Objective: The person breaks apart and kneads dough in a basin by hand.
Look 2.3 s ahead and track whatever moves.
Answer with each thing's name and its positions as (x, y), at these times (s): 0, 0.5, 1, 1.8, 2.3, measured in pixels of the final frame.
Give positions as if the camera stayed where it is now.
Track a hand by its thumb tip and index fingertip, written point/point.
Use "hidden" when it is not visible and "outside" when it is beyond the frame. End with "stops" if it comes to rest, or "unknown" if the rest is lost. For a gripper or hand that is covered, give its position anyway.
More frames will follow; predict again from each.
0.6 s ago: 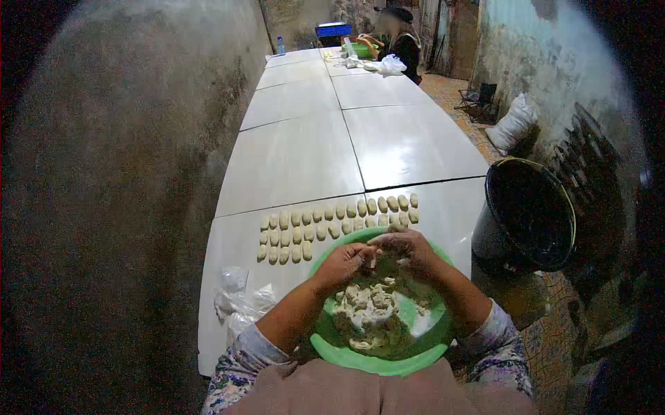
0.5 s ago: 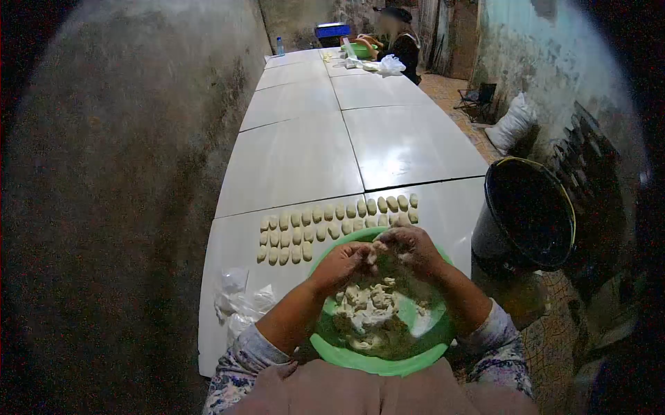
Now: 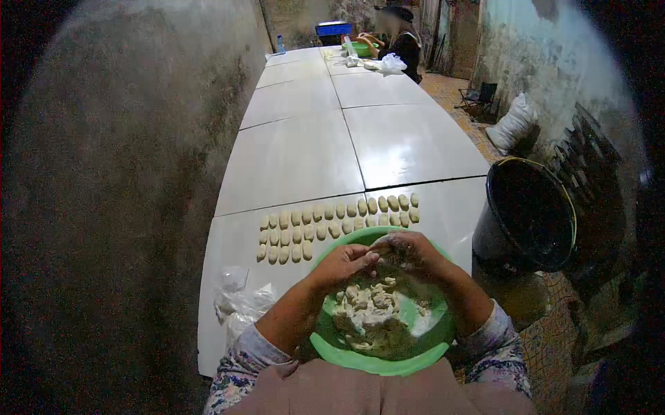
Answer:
small dough piece: (376, 250) (378, 254) (378, 248) (358, 237) (385, 240)
left hand: (376, 253)/(379, 259) (378, 261)/(381, 256) (377, 253)/(381, 256) (364, 242)/(366, 230) (374, 257)/(359, 231)
right hand: (384, 261)/(377, 244) (383, 252)/(381, 250) (389, 239)/(379, 225) (379, 253)/(377, 239) (392, 232)/(393, 227)

